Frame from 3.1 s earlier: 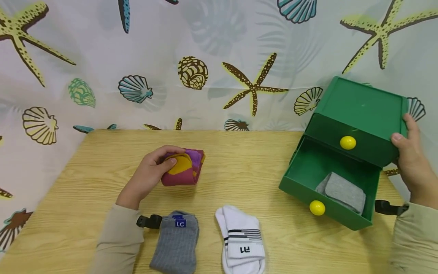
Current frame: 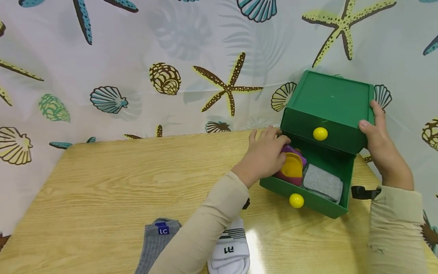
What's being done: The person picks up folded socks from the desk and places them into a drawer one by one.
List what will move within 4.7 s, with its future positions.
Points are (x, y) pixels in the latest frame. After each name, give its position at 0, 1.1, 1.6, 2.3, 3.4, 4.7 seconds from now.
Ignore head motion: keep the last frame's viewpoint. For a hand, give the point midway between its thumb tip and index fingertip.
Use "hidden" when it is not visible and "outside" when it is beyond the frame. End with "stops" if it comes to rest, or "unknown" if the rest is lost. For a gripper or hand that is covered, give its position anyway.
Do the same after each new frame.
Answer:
folded pink, purple and yellow socks: (292, 165) (299, 177) (297, 176) (294, 172) (297, 143) (297, 143)
green drawer with yellow knob: (307, 180) (307, 180) (307, 180) (307, 180) (308, 177) (311, 159)
left hand: (269, 148) (285, 157) (288, 158) (287, 148) (279, 193) (290, 165)

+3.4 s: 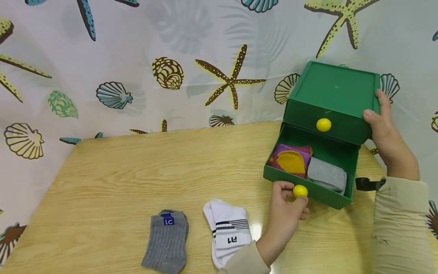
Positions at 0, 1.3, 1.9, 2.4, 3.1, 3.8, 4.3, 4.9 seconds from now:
green drawer with yellow knob: (311, 170) (315, 152) (315, 148) (316, 146) (319, 142) stops
left hand: (282, 186) (293, 158) (293, 151) (295, 147) (296, 142) (280, 152) (289, 158) (287, 159)

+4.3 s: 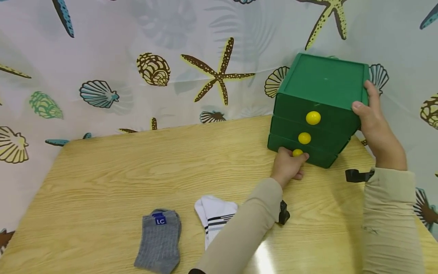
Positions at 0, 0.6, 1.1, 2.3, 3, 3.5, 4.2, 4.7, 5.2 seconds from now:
green drawer with yellow knob: (302, 151) (302, 153) (299, 165) (296, 176) stops
white socks with black stripes: (215, 218) (215, 218) (215, 218) (215, 218) (210, 230) (209, 208) (203, 190) (222, 172) (259, 156)
left hand: (281, 153) (279, 154) (274, 170) (256, 216) (199, 203) (209, 176) (202, 167) (210, 156) (236, 144)

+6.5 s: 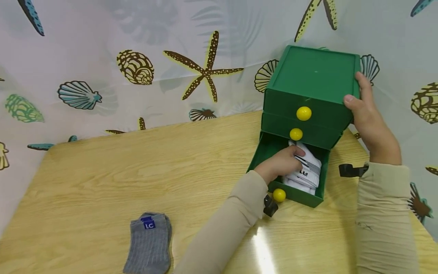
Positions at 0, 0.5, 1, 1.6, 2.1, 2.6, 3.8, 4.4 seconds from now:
left hand: (284, 160) (280, 165) (285, 172) (280, 176) (284, 190) (283, 192) (274, 163) (286, 191)

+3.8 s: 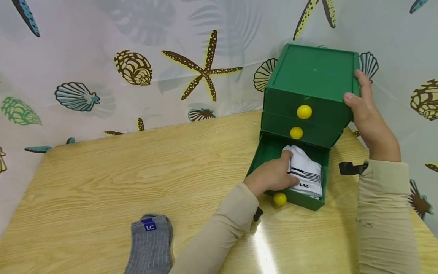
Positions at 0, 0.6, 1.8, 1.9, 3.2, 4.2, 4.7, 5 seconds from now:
gray ribbed socks with blue label: (150, 246) (150, 246) (148, 247) (149, 247) (163, 189) (250, 159) (272, 162) (275, 164)
left hand: (274, 163) (287, 191) (146, 213) (145, 217) (149, 167) (228, 149) (250, 157) (253, 159)

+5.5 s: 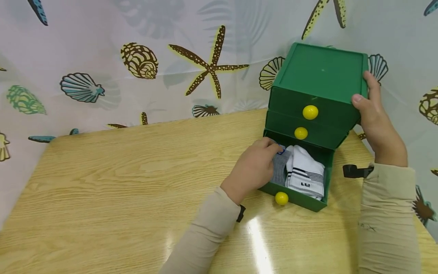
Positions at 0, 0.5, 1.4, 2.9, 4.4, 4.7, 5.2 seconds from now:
gray ribbed socks with blue label: (279, 165) (271, 152) (269, 149) (270, 148) (271, 159) stops
left hand: (257, 151) (267, 155) (266, 153) (270, 152) (278, 185) (258, 188) (263, 188)

